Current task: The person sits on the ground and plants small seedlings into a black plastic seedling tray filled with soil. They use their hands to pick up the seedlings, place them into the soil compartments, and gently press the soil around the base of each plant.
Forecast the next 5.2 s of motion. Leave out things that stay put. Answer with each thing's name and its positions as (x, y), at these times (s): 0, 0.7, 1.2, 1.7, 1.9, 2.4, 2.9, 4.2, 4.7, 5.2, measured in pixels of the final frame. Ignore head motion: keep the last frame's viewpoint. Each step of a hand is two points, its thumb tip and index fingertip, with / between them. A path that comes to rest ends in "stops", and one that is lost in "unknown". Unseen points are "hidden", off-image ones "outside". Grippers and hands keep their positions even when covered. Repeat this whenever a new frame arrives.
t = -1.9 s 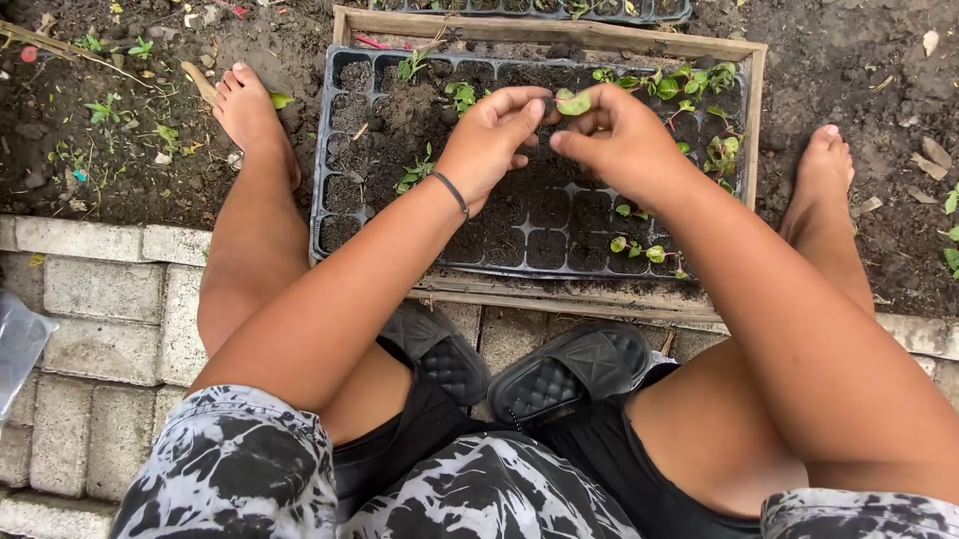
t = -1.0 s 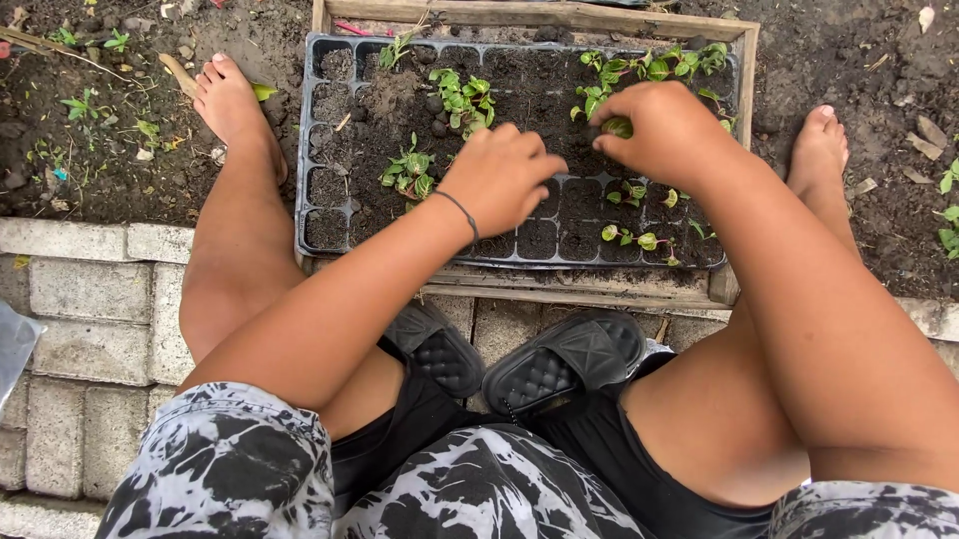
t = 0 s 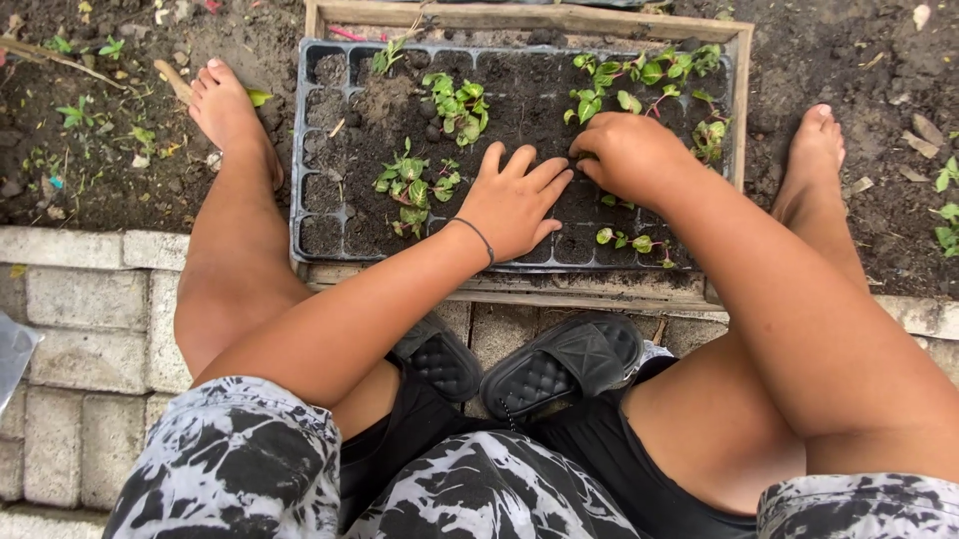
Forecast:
left hand: (556, 221)/(563, 172) (563, 211)/(565, 164) (563, 208)/(566, 165) (565, 215)/(569, 162) (567, 216)/(567, 164) (564, 214)/(566, 162) (561, 216)/(565, 165) (566, 207)/(566, 155) (569, 202)/(563, 157) (567, 203)/(564, 149)
right hand: (587, 167)/(582, 152) (593, 167)/(592, 147) (587, 161)/(584, 146) (594, 163)/(586, 136) (591, 168)/(583, 137) (604, 228)/(588, 175) (601, 221)/(591, 161) (606, 218)/(588, 163) (606, 220)/(590, 163) (615, 211)/(599, 155)

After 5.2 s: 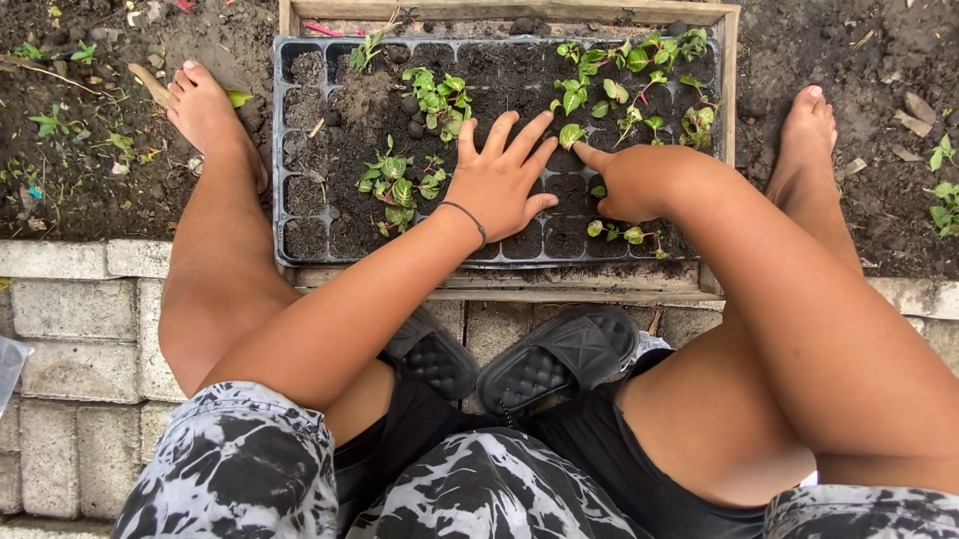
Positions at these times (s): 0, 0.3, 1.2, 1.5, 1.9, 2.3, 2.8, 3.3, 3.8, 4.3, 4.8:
left hand: (555, 197)/(549, 142) (558, 196)/(545, 150) (556, 200)/(552, 146) (560, 185)/(550, 130) (560, 187)/(551, 134) (560, 195)/(551, 149) (556, 198)/(553, 152) (453, 92)/(432, 101) (452, 115)/(431, 84) (439, 90)/(439, 94) (505, 114)/(501, 109)
right hand: (604, 202)/(585, 146) (596, 201)/(579, 147) (608, 204)/(585, 154) (609, 189)/(588, 134) (602, 207)/(585, 142) (599, 183)/(583, 148) (588, 166)/(588, 159) outside (592, 162)/(583, 136) (579, 157)/(574, 132) (513, 137)/(505, 105)

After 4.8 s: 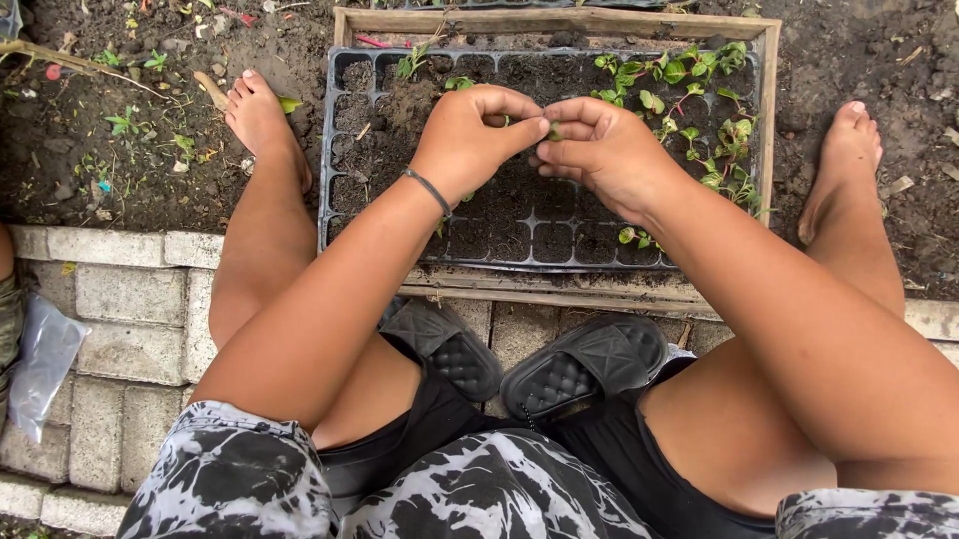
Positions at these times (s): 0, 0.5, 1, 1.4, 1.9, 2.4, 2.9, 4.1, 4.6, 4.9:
seedling with several small leaves: (548, 132) (567, 155) (570, 152) (569, 149) (566, 135) (567, 146) (566, 135) (633, 145) stops
left hand: (541, 130)/(537, 124) (549, 129)/(552, 83) (561, 142)/(571, 125) (553, 129)/(567, 119) (565, 148)/(573, 129) (562, 124)/(567, 95) (570, 147)/(570, 133) (598, 247)/(578, 204) (591, 241)/(576, 202) (593, 241)/(585, 200)
right hand: (548, 152)/(541, 120) (591, 163)/(574, 134) (594, 159)/(584, 124) (599, 157)/(594, 121) (603, 156)/(590, 126) (595, 161)/(593, 126) (603, 154)/(590, 123) (645, 167)/(652, 150) stops

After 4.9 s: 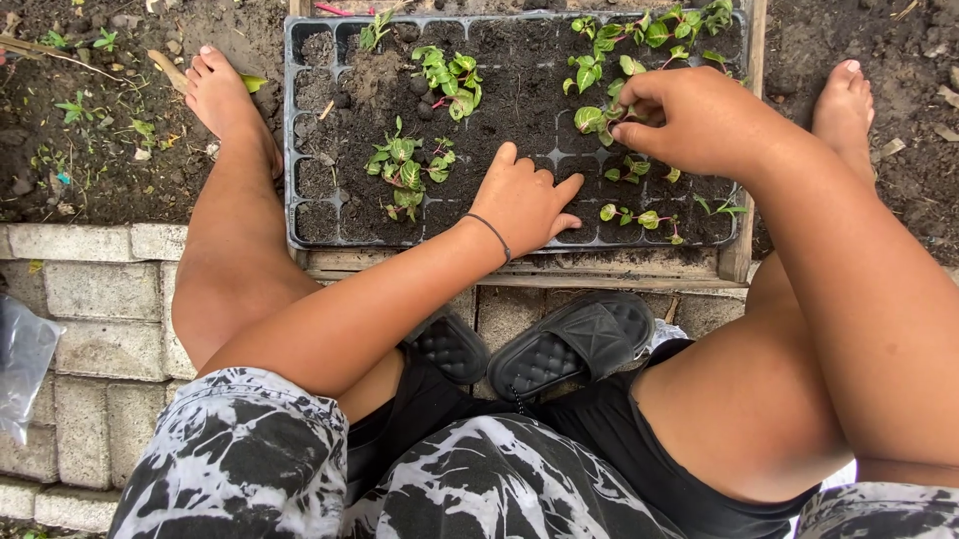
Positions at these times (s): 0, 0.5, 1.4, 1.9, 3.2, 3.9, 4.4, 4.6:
seedling with several small leaves: (611, 112) (610, 111) (599, 100) (593, 105) (590, 136) (570, 175) stops
left hand: (576, 217)/(567, 174) (568, 171)/(565, 156) (568, 151)/(562, 154) (572, 155)/(566, 158) (580, 212)/(565, 175) (548, 236)/(560, 203) (556, 250)/(557, 193) (559, 245)/(554, 183)
right hand: (627, 136)/(632, 115) (628, 134)/(631, 109) (616, 117)/(620, 89) (614, 115)/(614, 87) (614, 141)/(605, 122) (584, 175)/(575, 158) stops

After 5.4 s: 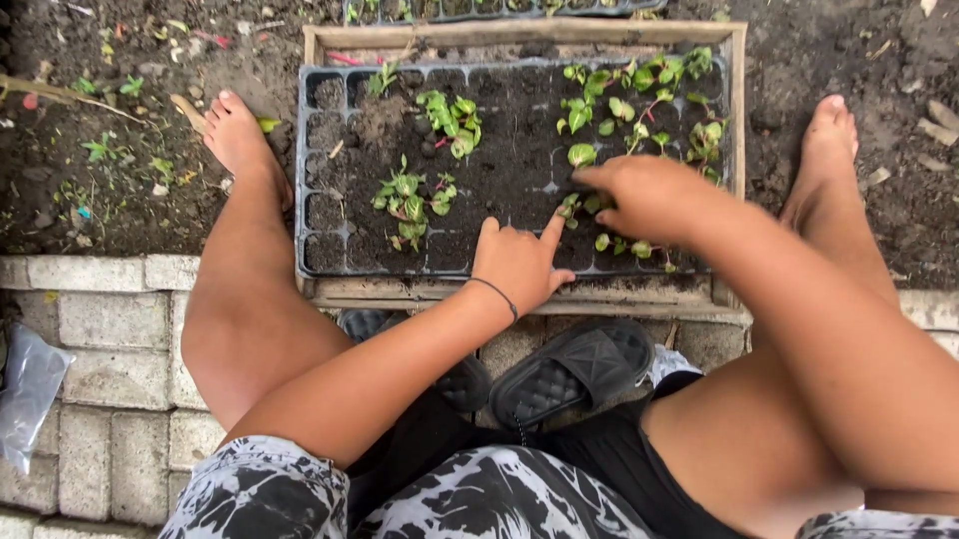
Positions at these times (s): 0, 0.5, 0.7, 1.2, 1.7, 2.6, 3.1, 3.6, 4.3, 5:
right hand: (604, 214)/(584, 179) (610, 271)/(586, 218) (613, 271)/(595, 223) (604, 276)/(586, 227) (602, 258)/(589, 213) (584, 231)/(590, 219) (581, 231)/(592, 217) (589, 235)/(608, 231) outside (609, 267)/(595, 212)

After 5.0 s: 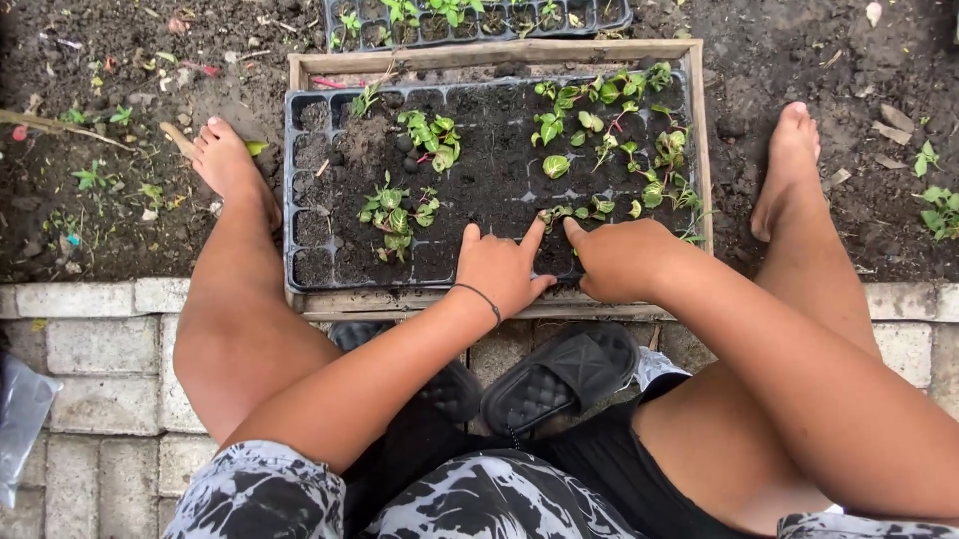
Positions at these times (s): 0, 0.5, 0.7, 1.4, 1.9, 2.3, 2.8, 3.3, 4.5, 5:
left hand: (548, 276)/(538, 218) (548, 278)/(540, 219) (548, 276)/(539, 217) (546, 253)/(526, 195) (549, 273)/(539, 216) (547, 275)/(541, 217) (549, 277)/(540, 218) (549, 280)/(539, 222) (425, 186)/(439, 159) (406, 187)/(407, 183)
right hand: (591, 274)/(575, 221) (586, 271)/(566, 215) (593, 274)/(569, 223) (590, 277)/(568, 224) (588, 272)/(567, 218) (582, 274)/(568, 221) (586, 274)/(564, 224) (590, 262)/(570, 207) (551, 171)/(550, 144) (602, 151)/(595, 139)

